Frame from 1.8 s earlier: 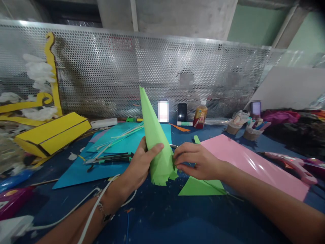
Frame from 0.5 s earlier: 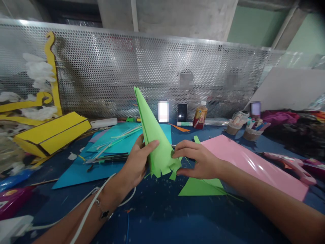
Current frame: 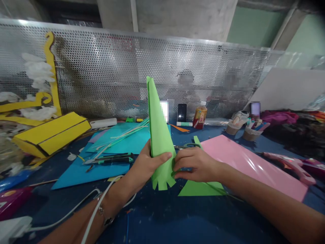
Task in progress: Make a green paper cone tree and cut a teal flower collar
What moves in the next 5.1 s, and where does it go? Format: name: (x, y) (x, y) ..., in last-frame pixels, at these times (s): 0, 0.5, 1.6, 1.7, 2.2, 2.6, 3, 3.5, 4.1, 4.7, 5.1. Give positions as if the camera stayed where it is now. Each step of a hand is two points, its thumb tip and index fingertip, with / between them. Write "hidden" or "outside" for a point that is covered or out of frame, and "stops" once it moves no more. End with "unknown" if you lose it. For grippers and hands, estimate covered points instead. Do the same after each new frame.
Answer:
green paper cone: (159, 140) (158, 138) (156, 140) (158, 139) (158, 137) (159, 138) (153, 136) (160, 134) (157, 134) (155, 127) (153, 134)
left hand: (172, 151)/(163, 141) (171, 149)/(162, 139) (164, 143)/(156, 136) (165, 146)/(158, 137) (170, 149)/(157, 137) (169, 150)/(160, 138) (164, 144)/(152, 136) (171, 152)/(162, 138) (162, 144)/(158, 134) (169, 158)/(163, 136) (164, 144)/(155, 134)
right hand: (175, 178)/(175, 173) (177, 172)/(176, 171) (180, 166)/(174, 162) (181, 167)/(176, 166) (177, 176)/(171, 159) (178, 170)/(176, 168) (177, 174)/(171, 159) (177, 168)/(171, 148) (182, 163)/(175, 158) (179, 169)/(174, 144) (179, 177)/(173, 150)

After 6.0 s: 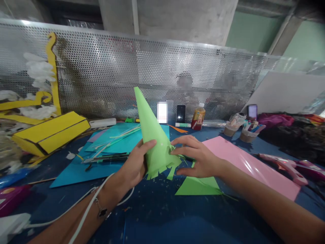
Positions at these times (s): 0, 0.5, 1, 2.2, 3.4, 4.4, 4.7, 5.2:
green paper cone: (154, 138) (156, 136) (158, 134) (163, 134) (163, 142) (162, 147) (164, 147) (162, 143)
left hand: (159, 141)/(158, 138) (161, 143)/(158, 136) (164, 149)/(162, 136) (170, 155)/(165, 138) (174, 156)/(165, 145) (171, 157)/(163, 146) stops
right hand: (177, 175)/(171, 155) (178, 171)/(169, 152) (175, 168)/(171, 137) (178, 158)/(174, 135) (176, 148)/(167, 153) (175, 124)/(173, 106) (173, 116)/(178, 125) (176, 144)/(176, 148)

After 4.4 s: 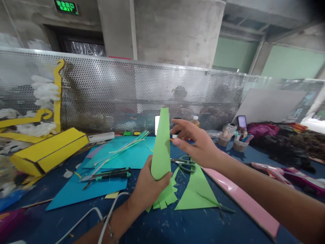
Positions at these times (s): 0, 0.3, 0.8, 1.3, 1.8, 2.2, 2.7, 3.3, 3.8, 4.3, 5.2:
green paper cone: (161, 161) (163, 161) (162, 157) (158, 156) (159, 156) (160, 157) (161, 157) (161, 156) (161, 156) (162, 156) (169, 153)
left hand: (170, 171)/(162, 160) (171, 171)/(163, 160) (170, 172)/(161, 159) (163, 171)/(160, 154) (168, 168)/(160, 157) (168, 168)/(161, 159) (168, 167)/(162, 157) (161, 165)/(162, 159) (158, 166)/(161, 160) (160, 166)/(162, 159) (164, 167)/(165, 151)
right hand: (173, 140)/(170, 125) (171, 134)/(175, 142) (175, 157)/(174, 161) (175, 174)/(169, 169) (179, 176)/(169, 176) (178, 175)/(169, 176) (173, 180)/(163, 168) (164, 189)/(157, 164) (163, 189)/(158, 164) (164, 188)/(158, 164) (163, 190)/(160, 158)

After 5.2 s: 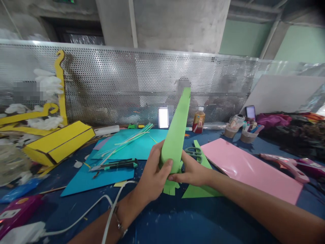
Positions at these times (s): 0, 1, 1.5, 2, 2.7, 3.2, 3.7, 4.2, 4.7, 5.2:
green paper cone: (174, 144) (182, 121) stops
green paper strip: hidden (178, 171) (178, 171) (178, 171) (178, 171) (178, 171) (178, 171) (178, 171) (174, 172) (192, 162)
thin green paper sliver: hidden (156, 142) (156, 142) (158, 142) hidden hidden hidden (165, 171) (166, 174) hidden
left hand: (170, 157)/(170, 141) (173, 175)/(175, 165) (166, 163)/(167, 153) (133, 116)/(130, 115) (159, 129)/(156, 127) (162, 128)/(159, 126) (162, 122)/(159, 124) (160, 115)/(157, 115) (162, 117)/(158, 117) (160, 119)/(156, 119)
right hand: (169, 179)/(165, 148) (177, 133)/(183, 122) (186, 134)/(188, 125) (161, 146)/(164, 143) (158, 149)/(159, 144) (160, 150)/(160, 145) (156, 139)/(155, 135) (183, 169)/(176, 168) (179, 165)/(178, 166) (203, 162)/(206, 164)

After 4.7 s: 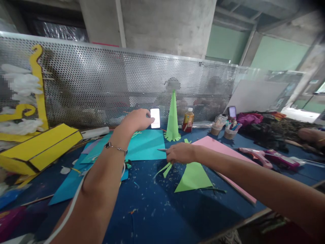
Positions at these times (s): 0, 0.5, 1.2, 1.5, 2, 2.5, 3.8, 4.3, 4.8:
triangular green paper offcut: (193, 178) (193, 178) (193, 178) (183, 174) (174, 172) (170, 173) (167, 167) (254, 172) hidden
green paper strip: (168, 169) (183, 159) (200, 163) (222, 184) (211, 185) hidden (203, 195) stops
left hand: (154, 119)/(150, 118) (153, 120)/(149, 120) (149, 120)/(144, 120) (147, 119)/(143, 120) (147, 118)/(142, 120) (146, 118)/(142, 119) (147, 118)/(142, 120) (145, 120)/(140, 122) (171, 139)/(167, 135)
right hand: (172, 163)/(170, 164) (192, 158)/(195, 160) (195, 169)/(199, 160) (191, 163)/(198, 165) (183, 169)/(187, 165) (180, 185)/(176, 171) (182, 166)/(181, 166) (239, 155)/(242, 155) unknown

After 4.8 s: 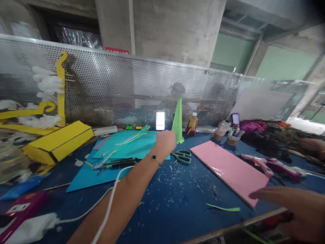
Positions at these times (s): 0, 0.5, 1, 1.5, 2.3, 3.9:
bunch of teal paper strips: (125, 143) (125, 143) (125, 143) (125, 143) (121, 137) (114, 138)
left hand: (175, 141)/(172, 137) (167, 142)/(164, 138) (193, 133)/(193, 132) (163, 129)/(160, 128) (127, 139)/(123, 136) (119, 138)/(114, 136)

